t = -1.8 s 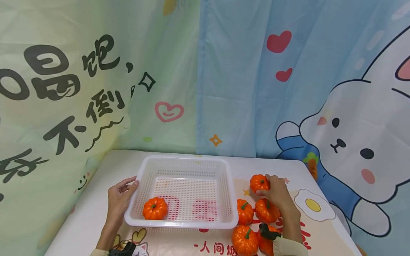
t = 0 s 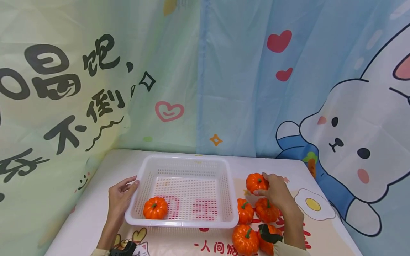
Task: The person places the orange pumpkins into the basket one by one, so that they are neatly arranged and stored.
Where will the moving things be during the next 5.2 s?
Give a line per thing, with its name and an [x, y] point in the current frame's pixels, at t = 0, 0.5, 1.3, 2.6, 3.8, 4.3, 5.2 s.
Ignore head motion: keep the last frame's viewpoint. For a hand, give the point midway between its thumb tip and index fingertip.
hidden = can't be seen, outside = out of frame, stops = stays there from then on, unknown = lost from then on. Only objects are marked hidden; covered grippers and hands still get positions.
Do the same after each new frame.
small orange pumpkin: [256, 183] [255, 182] [252, 182] [247, 182] [239, 182] [236, 182] [227, 181]
right hand: [262, 181] [260, 180] [257, 179] [252, 180] [243, 180] [241, 180] [232, 178]

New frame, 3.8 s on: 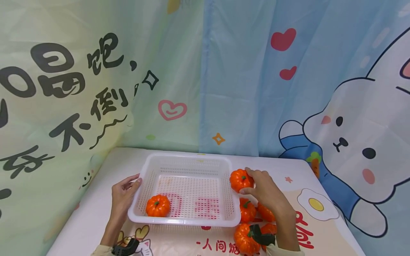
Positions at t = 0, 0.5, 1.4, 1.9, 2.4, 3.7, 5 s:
small orange pumpkin: [241, 181] [238, 181] [229, 180] [225, 180] [218, 181] [206, 182] [196, 183]
right hand: [245, 179] [243, 179] [234, 177] [230, 178] [223, 178] [211, 180] [202, 181]

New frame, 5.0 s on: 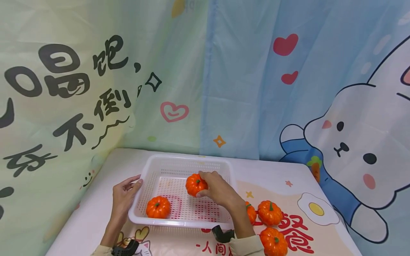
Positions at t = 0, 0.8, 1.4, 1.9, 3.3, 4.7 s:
small orange pumpkin: [197, 185] [189, 184] [187, 180] [185, 179] [174, 179] [167, 179]
right hand: [202, 183] [196, 181] [194, 178] [192, 177] [181, 176] [175, 176]

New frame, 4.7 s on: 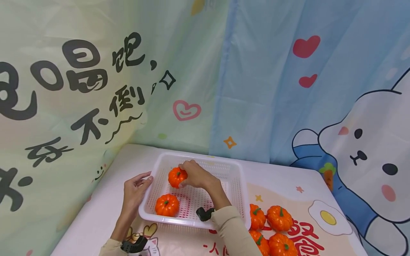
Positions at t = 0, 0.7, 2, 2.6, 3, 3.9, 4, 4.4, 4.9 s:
right hand: [185, 175] [182, 180] [184, 180] [188, 178] [194, 175] [227, 176] [231, 177] [244, 179] [254, 186]

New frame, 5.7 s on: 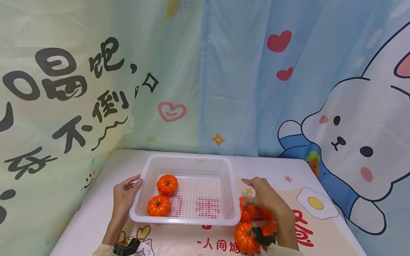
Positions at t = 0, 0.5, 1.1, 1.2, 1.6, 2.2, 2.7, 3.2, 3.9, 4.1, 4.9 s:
small orange pumpkin: [246, 210] [246, 210] [246, 210] [246, 209] [245, 208] [246, 207] [247, 205] [251, 202] [255, 200] [256, 200] [253, 197]
right hand: [245, 189] [245, 198] [245, 203] [245, 204] [244, 203] [245, 202] [246, 201] [251, 198] [256, 195] [257, 194] [253, 192]

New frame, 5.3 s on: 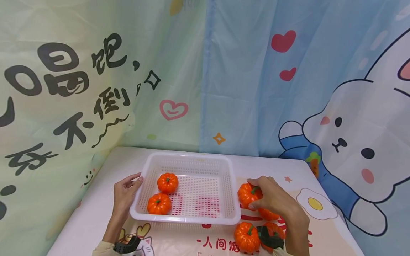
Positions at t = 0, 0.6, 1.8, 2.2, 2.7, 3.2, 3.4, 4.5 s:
small orange pumpkin: [250, 196] [243, 193] [227, 194] [222, 195] [214, 198] [207, 201] [204, 201] [191, 204]
right hand: [250, 192] [244, 190] [229, 192] [222, 192] [214, 195] [209, 197] [207, 198] [195, 202]

